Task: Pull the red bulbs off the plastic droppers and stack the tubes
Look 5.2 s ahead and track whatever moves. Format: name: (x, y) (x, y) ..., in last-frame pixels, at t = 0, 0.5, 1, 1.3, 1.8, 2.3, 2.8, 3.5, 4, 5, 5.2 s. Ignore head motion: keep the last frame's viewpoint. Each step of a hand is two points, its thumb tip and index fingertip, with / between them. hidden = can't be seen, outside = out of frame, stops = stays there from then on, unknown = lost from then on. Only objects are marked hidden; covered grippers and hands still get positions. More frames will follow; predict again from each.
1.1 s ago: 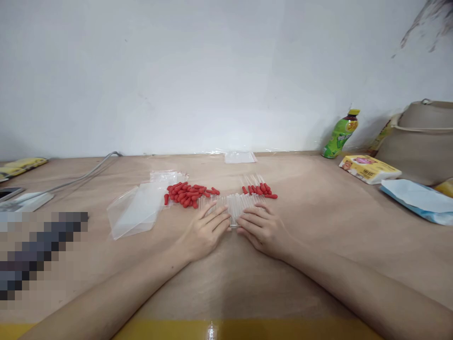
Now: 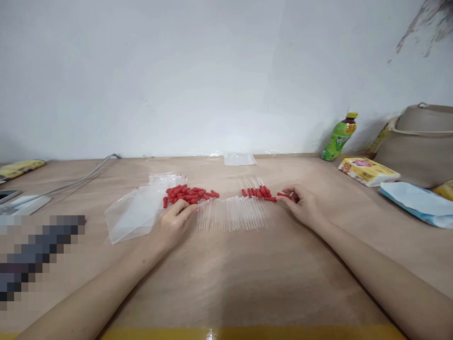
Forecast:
red rubber bulb: (282, 195) (271, 200) stops
red rubber bulb: hidden hidden hidden (264, 192) (269, 189) (244, 226) (241, 232) (270, 200) (278, 195) (272, 198) (272, 198)
clear dropper tube: hidden hidden hidden (258, 182) (261, 179) (230, 227) (231, 233) (203, 207) (200, 204) hidden hidden
red rubber bulb: (214, 194) (214, 194) (219, 191) (222, 187) stops
left hand: (193, 211)/(198, 207) (197, 214)/(204, 214) (215, 218)/(212, 207) (209, 214)/(211, 207) (198, 206)/(203, 200) (225, 229)/(231, 223) (230, 235)/(233, 233) (201, 214)/(206, 211) (195, 206)/(202, 201) (200, 211)/(204, 207) (201, 211)/(205, 208)
right hand: (279, 196)/(281, 194) (274, 203)/(270, 204) (273, 199)/(270, 198) (268, 187)/(270, 191) (269, 183)/(270, 192) (249, 227)/(248, 227) (241, 233)/(238, 231) (270, 210)/(265, 206) (272, 196)/(276, 197) (261, 187)/(265, 191) (265, 182)/(267, 187)

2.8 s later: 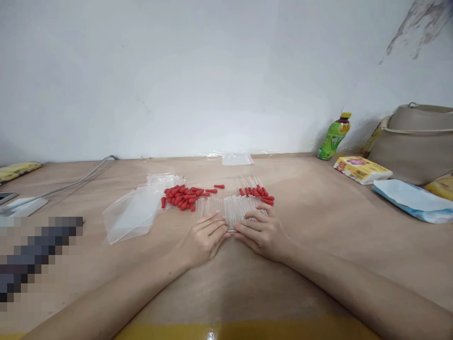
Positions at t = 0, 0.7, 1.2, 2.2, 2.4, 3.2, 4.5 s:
red rubber bulb: (239, 230) (267, 198) (275, 194) (269, 197) stops
clear dropper tube: (228, 231) (201, 207) (198, 204) hidden hidden hidden hidden
red rubber bulb: hidden hidden hidden (260, 190) (263, 186) (241, 225) (268, 197)
clear dropper tube: hidden hidden hidden (254, 181) (256, 175) (229, 226) (204, 204)
left hand: (228, 234)/(230, 232) (198, 213)/(203, 210) (193, 206)/(199, 201) (198, 210)/(202, 207) (199, 211)/(203, 207) (228, 228)/(232, 222) (199, 210)/(204, 205)
right hand: (238, 232)/(236, 229) (267, 208)/(261, 204) (269, 195)/(273, 196) (258, 186)/(262, 190) (262, 182)/(264, 186) (240, 228)/(236, 223) (270, 202)/(266, 195)

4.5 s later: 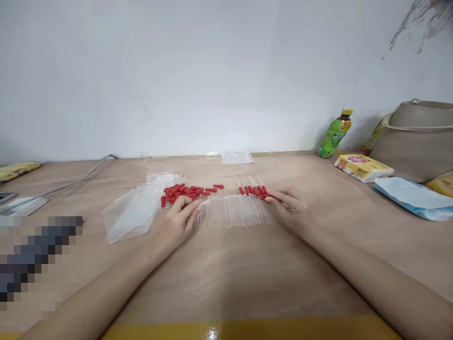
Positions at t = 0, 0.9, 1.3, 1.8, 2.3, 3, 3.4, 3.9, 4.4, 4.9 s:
red rubber bulb: hidden hidden hidden (261, 188) (259, 189) (241, 225) (237, 226) (235, 231) (247, 224) (284, 183)
clear dropper tube: hidden hidden hidden (253, 181) (254, 180) (228, 224) (227, 226) (226, 232) (222, 224) (208, 200)
left hand: (199, 210)/(204, 205) (210, 213)/(210, 204) (208, 215)/(207, 205) (206, 213)/(207, 209) (207, 214)/(209, 209) (225, 227)/(230, 217) (228, 229)/(231, 224) (227, 233)/(231, 231) (216, 227)/(222, 224) (203, 204)/(214, 196)
right hand: (270, 201)/(266, 194) (277, 191)/(278, 192) (277, 187)/(278, 191) (254, 188)/(261, 191) (257, 184)/(261, 192) (243, 224)/(246, 225) (235, 233)/(231, 221) (236, 234)/(232, 229) (251, 227)/(243, 223) (281, 185)/(281, 184)

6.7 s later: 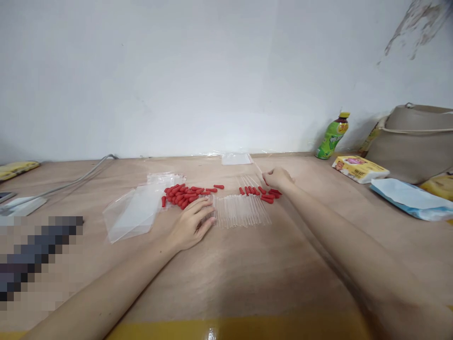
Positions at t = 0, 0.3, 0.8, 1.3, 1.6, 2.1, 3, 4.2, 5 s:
red rubber bulb: (268, 180) (261, 199) (243, 227) (240, 230) (240, 233) (242, 234) (284, 184) hidden hidden
clear dropper tube: (258, 168) (246, 194) (231, 226) (230, 230) (230, 233) (230, 233) (205, 201) hidden hidden
clear dropper tube: hidden hidden hidden hidden hidden hidden hidden (254, 181) (242, 193)
left hand: (213, 219)/(218, 210) (212, 218)/(217, 197) (227, 229)/(233, 224) (227, 232)/(232, 231) (226, 234)/(231, 234) (223, 236)/(230, 235) (200, 204)/(210, 196) (209, 212)/(213, 206) (210, 213)/(213, 193)
right hand: (264, 176)/(266, 182) (253, 196)/(253, 197) (239, 229)/(235, 220) (239, 232)/(236, 228) (241, 235)/(236, 230) (246, 236)/(239, 231) (284, 188)/(283, 183) (268, 185)/(269, 188) (251, 197)/(251, 192)

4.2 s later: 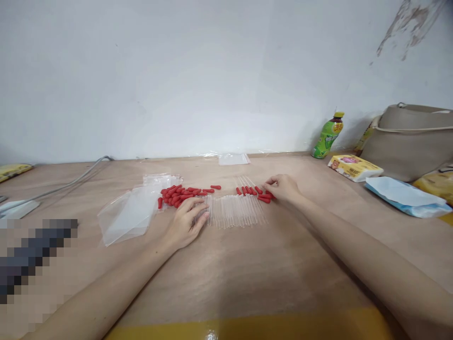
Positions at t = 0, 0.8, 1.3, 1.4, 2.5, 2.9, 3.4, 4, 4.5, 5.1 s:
red rubber bulb: (259, 190) (254, 197) (235, 226) (235, 226) (238, 232) (268, 189) (275, 184) (273, 190) hidden hidden
clear dropper tube: (251, 181) (239, 193) (225, 226) (226, 226) (226, 233) (215, 206) (212, 206) hidden hidden hidden
left hand: (207, 213)/(211, 207) (207, 214)/(210, 194) (224, 228)/(231, 222) (225, 228)/(229, 223) (223, 235)/(229, 235) (206, 211)/(211, 206) (208, 210)/(218, 201) (219, 225)/(222, 206) (217, 228)/(220, 207) (217, 227)/(219, 204)
right hand: (266, 185)/(266, 188) (249, 197)/(248, 192) (235, 229)/(230, 224) (232, 231)/(229, 222) (242, 236)/(234, 233) (269, 195)/(266, 189) (276, 187)/(276, 182) (278, 184)/(277, 188) (260, 182)/(263, 188) (249, 179)/(254, 180)

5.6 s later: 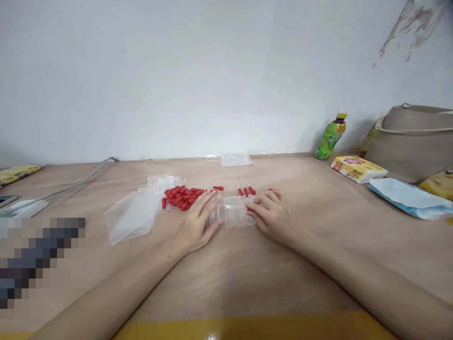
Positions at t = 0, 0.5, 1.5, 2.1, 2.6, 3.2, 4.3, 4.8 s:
red rubber bulb: (251, 208) (239, 223) (244, 228) (285, 177) (275, 184) (275, 191) stops
clear dropper tube: (236, 206) (228, 224) (230, 228) (209, 201) hidden hidden hidden hidden
clear dropper with red bulb: (251, 189) (251, 189) (251, 189) (251, 189) (251, 189) (251, 189) (243, 217) (233, 224)
left hand: (219, 220)/(222, 197) (226, 226)/(231, 220) (222, 232)/(229, 228) (204, 205)/(212, 196) (221, 223)/(221, 207) (216, 222)/(219, 210) (220, 222)/(224, 203) (228, 227)/(231, 224)
right hand: (250, 210)/(247, 207) (238, 226)/(234, 220) (247, 230)/(240, 227) (285, 180)/(283, 175) (275, 186)/(278, 186) (278, 181)/(278, 184) (250, 218)/(245, 216) (237, 229)/(232, 221)

